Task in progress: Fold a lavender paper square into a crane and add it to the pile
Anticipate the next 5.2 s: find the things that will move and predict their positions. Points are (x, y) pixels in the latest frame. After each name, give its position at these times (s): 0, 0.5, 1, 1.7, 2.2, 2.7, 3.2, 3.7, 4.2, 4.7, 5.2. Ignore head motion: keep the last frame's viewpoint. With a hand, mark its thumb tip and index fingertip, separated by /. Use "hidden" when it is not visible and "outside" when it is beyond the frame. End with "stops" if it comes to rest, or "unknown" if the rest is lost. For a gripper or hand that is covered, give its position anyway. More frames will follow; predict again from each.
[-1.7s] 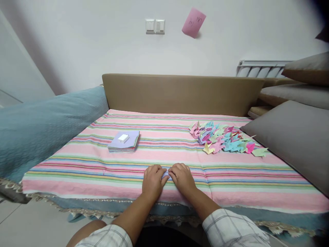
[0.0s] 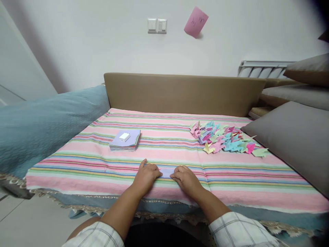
left hand: (157, 174)/(162, 177) (164, 182)/(172, 176) (163, 182)/(172, 175) (169, 176)/(171, 174) (169, 176)/(171, 176) (166, 181)/(172, 176) (166, 183)/(172, 176) (165, 184)/(168, 175) (164, 184)/(172, 174) (166, 186)/(172, 175) (163, 184)/(168, 175)
right hand: (172, 177)/(170, 178) (173, 177)/(171, 177) (175, 177)/(175, 178) (174, 175)/(174, 177) (175, 176)/(174, 178) (177, 179)/(172, 178) (180, 178)/(177, 180) (170, 192)/(167, 174) (171, 191)/(167, 174) (182, 193)/(180, 173) (172, 191)/(168, 176)

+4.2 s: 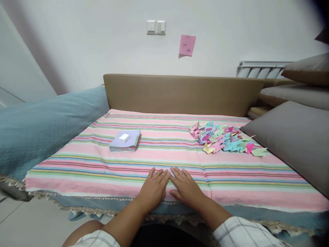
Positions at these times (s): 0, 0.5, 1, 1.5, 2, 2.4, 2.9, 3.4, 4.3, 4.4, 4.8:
left hand: (165, 185)/(172, 174) (166, 187)/(172, 175) (163, 184)/(168, 175) (161, 182)/(164, 177) (164, 181)/(167, 174) (167, 172)/(163, 167) (167, 173)/(167, 169) (167, 176)/(167, 168) (166, 175)/(166, 172) (166, 173)/(166, 173) (168, 175)/(167, 173)
right hand: (171, 192)/(167, 174) (182, 193)/(181, 174) (172, 192)/(168, 177) (171, 177)/(169, 176) (171, 172)/(171, 173) (168, 169)/(170, 171) (169, 171)/(168, 169) (170, 174)/(167, 168) (171, 174)/(168, 170) (171, 176)/(167, 171) (171, 172)/(170, 174)

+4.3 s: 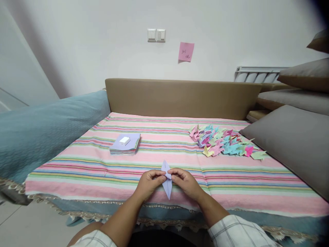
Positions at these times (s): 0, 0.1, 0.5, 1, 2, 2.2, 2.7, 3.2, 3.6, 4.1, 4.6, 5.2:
folded lavender origami paper: (167, 180) (166, 181) (168, 180) (168, 181) (166, 182) (166, 183) (168, 185) (170, 188) (170, 189) (171, 190) (171, 192) (168, 182)
left hand: (166, 178)/(166, 175) (166, 176)/(166, 176) (168, 178)/(167, 176) (167, 175)/(165, 177) (169, 175)/(166, 175) (167, 174)/(164, 180) (171, 179)/(168, 181) (173, 182)/(171, 184) (174, 183)/(170, 187) (175, 184)/(171, 187) (177, 185)/(171, 189) (169, 176)/(166, 172)
right hand: (171, 177)/(167, 173) (170, 179)/(167, 174) (170, 175)/(170, 177) (169, 175)/(171, 177) (167, 178)/(170, 173) (167, 179)/(168, 173) (169, 175)/(170, 178) (172, 172)/(172, 177) (171, 173)/(171, 176) (173, 173)/(176, 178) (172, 171)/(173, 178) (168, 176)/(171, 175)

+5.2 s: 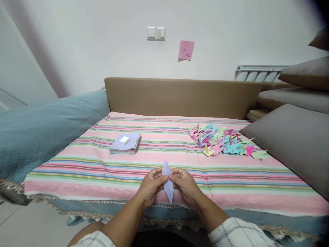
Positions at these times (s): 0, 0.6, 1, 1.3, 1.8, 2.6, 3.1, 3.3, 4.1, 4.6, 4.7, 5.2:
folded lavender origami paper: (168, 182) (169, 181) (170, 177) (166, 173) (165, 179) (167, 169) (168, 169) (168, 169) (168, 169) (168, 168) (168, 169) (163, 174)
left hand: (169, 175)/(166, 172) (169, 175)/(159, 177) (167, 177)/(170, 174) (169, 176)/(167, 172) (166, 172)/(158, 173) (166, 178)/(166, 177) (167, 177)/(164, 177) (167, 176)/(164, 178) (167, 176)/(164, 176) (168, 175)/(163, 176) (168, 175)/(162, 175) (166, 172)/(167, 176)
right hand: (168, 176)/(171, 175) (170, 174)/(171, 175) (171, 172)/(170, 172) (172, 172)/(166, 171) (170, 178)/(164, 173) (171, 178)/(169, 174) (171, 175)/(172, 176) (171, 175)/(173, 177) (171, 173)/(172, 175) (170, 173)/(174, 174) (170, 173)/(175, 173) (171, 174)/(170, 174)

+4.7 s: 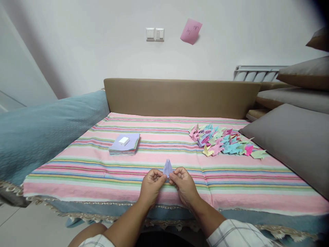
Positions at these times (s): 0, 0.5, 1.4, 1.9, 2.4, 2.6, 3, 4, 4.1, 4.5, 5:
folded lavender origami paper: (168, 169) (163, 175) (164, 175) (164, 175) (171, 178) (172, 182) (165, 171) (171, 171) (170, 172) (170, 173) (168, 174)
left hand: (168, 175)/(162, 176) (166, 172)/(167, 176) (168, 174)/(168, 179) (169, 175)/(168, 178) (172, 183)/(166, 175) (175, 186)/(168, 177) (168, 175)/(162, 172) (169, 178)/(167, 173) stops
right hand: (170, 174)/(175, 174) (170, 174)/(170, 175) (167, 179)/(173, 186) (168, 176)/(171, 182) (171, 174)/(170, 175) (172, 172)/(174, 178) (172, 172)/(171, 172) (172, 173)/(170, 175) stops

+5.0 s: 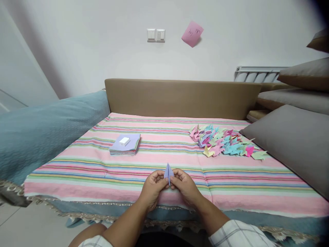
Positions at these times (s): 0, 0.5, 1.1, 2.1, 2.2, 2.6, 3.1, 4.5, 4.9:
right hand: (169, 177)/(169, 177) (171, 175)/(169, 176) (173, 175)/(170, 177) (170, 178)/(168, 178) (170, 178)/(169, 179) (169, 181)/(169, 178) (168, 179)/(169, 178) (168, 185)/(169, 183) (167, 183)/(168, 184)

